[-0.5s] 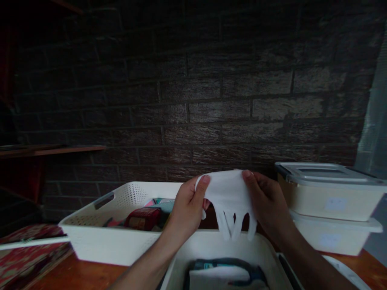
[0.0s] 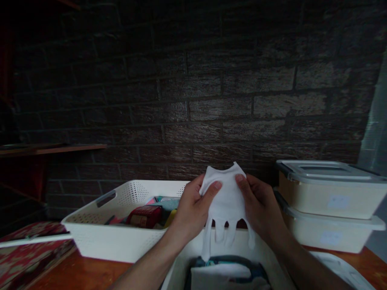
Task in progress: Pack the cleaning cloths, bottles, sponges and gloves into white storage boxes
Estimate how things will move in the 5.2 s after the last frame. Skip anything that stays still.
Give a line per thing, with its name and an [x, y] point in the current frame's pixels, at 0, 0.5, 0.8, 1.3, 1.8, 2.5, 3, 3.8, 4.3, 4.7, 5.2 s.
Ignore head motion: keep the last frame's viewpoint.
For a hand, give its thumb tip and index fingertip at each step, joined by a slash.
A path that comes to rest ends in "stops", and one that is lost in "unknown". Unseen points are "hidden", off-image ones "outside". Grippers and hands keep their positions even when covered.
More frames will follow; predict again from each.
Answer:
white fabric glove: [226, 201] [223, 199] [227, 198] [229, 196] [220, 204] [203, 198] [189, 188] [191, 183] [198, 185] [203, 189] [186, 179]
left hand: [221, 183]/[223, 182] [223, 183]/[223, 190] [224, 185]/[219, 202] [220, 184]/[217, 201] [211, 174]/[215, 175] [196, 167]/[199, 173] [174, 157]/[176, 158] [178, 158]/[181, 159] [185, 161]/[189, 164] [189, 163]/[193, 164] [171, 156]/[174, 159]
right hand: [238, 176]/[231, 188] [228, 182]/[223, 197] [236, 178]/[233, 190] [240, 177]/[237, 190] [225, 192]/[222, 206] [217, 212]/[215, 218] [229, 218]/[243, 235] [227, 205]/[234, 227] [224, 213]/[227, 226] [218, 231]/[224, 243] [228, 216]/[226, 227]

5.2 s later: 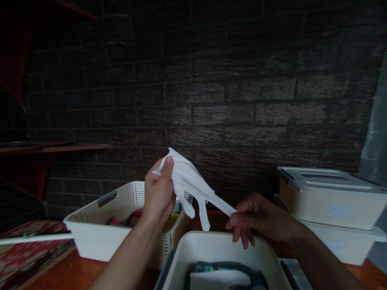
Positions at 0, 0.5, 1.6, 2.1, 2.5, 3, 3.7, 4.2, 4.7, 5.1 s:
white fabric glove: [190, 182] [199, 185] [207, 193] [193, 184] [207, 200] [241, 233] [230, 218] [227, 228] [224, 227] [229, 217]
left hand: [177, 160]/[178, 163] [187, 165]/[189, 169] [196, 172]/[199, 176] [183, 163]/[184, 168] [210, 178]/[212, 185] [225, 192]/[224, 205] [213, 182]/[220, 196] [216, 183]/[216, 199] [217, 182]/[217, 200] [228, 191]/[231, 193]
right hand: [230, 220]/[227, 232] [222, 226]/[225, 241] [214, 223]/[218, 235] [217, 235]/[223, 247] [236, 216]/[233, 200] [226, 207]/[229, 215] [241, 182]/[243, 196] [239, 185]/[239, 200] [225, 196]/[220, 205] [232, 187]/[225, 189]

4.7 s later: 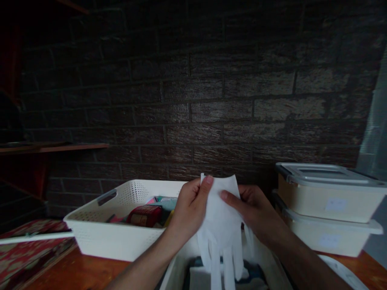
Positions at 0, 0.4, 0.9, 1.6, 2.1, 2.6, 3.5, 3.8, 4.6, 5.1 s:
white fabric glove: [221, 223] [227, 212] [229, 206] [208, 198] [199, 195] [187, 188] [184, 189] [191, 197] [189, 198] [180, 187]
left hand: [214, 179]/[215, 197] [225, 187]/[229, 189] [221, 186]/[209, 200] [201, 170]/[201, 180] [189, 163]/[189, 172] [175, 156]/[175, 164] [169, 157]/[170, 166] [175, 159]/[176, 169] [176, 161]/[178, 171] [162, 156]/[165, 164]
right hand: [222, 192]/[218, 201] [229, 184]/[223, 185] [235, 179]/[229, 184] [225, 190]/[229, 208] [229, 210]/[233, 216] [223, 228]/[230, 246] [220, 226]/[219, 227] [219, 230]/[216, 236] [214, 230]/[208, 226] [222, 241]/[209, 231]

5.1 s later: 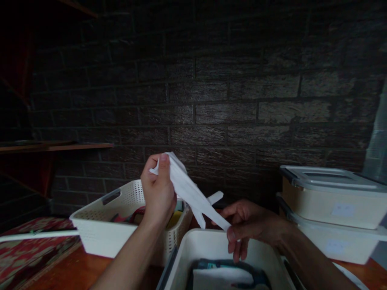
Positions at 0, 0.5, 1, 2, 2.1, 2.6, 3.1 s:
white fabric glove: [186, 188] [206, 205] [197, 196] [235, 223] [236, 230] [224, 208] [233, 263]
left hand: [170, 157]/[172, 165] [197, 169]/[198, 179] [185, 162]/[186, 171] [228, 189]/[223, 202] [234, 198]/[229, 205] [215, 182]/[211, 190] [212, 232]/[202, 236]
right hand: [229, 243]/[214, 233] [230, 244]/[214, 244] [224, 258]/[228, 260] [232, 193]/[231, 210] [230, 201]/[229, 215] [242, 221]/[239, 218] [251, 263]/[236, 250]

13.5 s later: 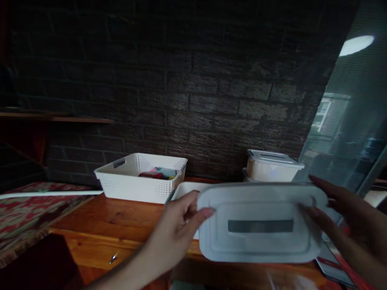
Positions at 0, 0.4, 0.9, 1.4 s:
white box lid with gray handle: [261, 223] [207, 189] [205, 199] [205, 200]
left hand: [212, 209]/[207, 215] [183, 173]/[181, 179] [186, 181]/[181, 185] [182, 195]/[176, 211]
right hand: [310, 208]/[309, 183] [235, 186]/[232, 187] [231, 200]/[235, 211] [230, 199]/[232, 216]

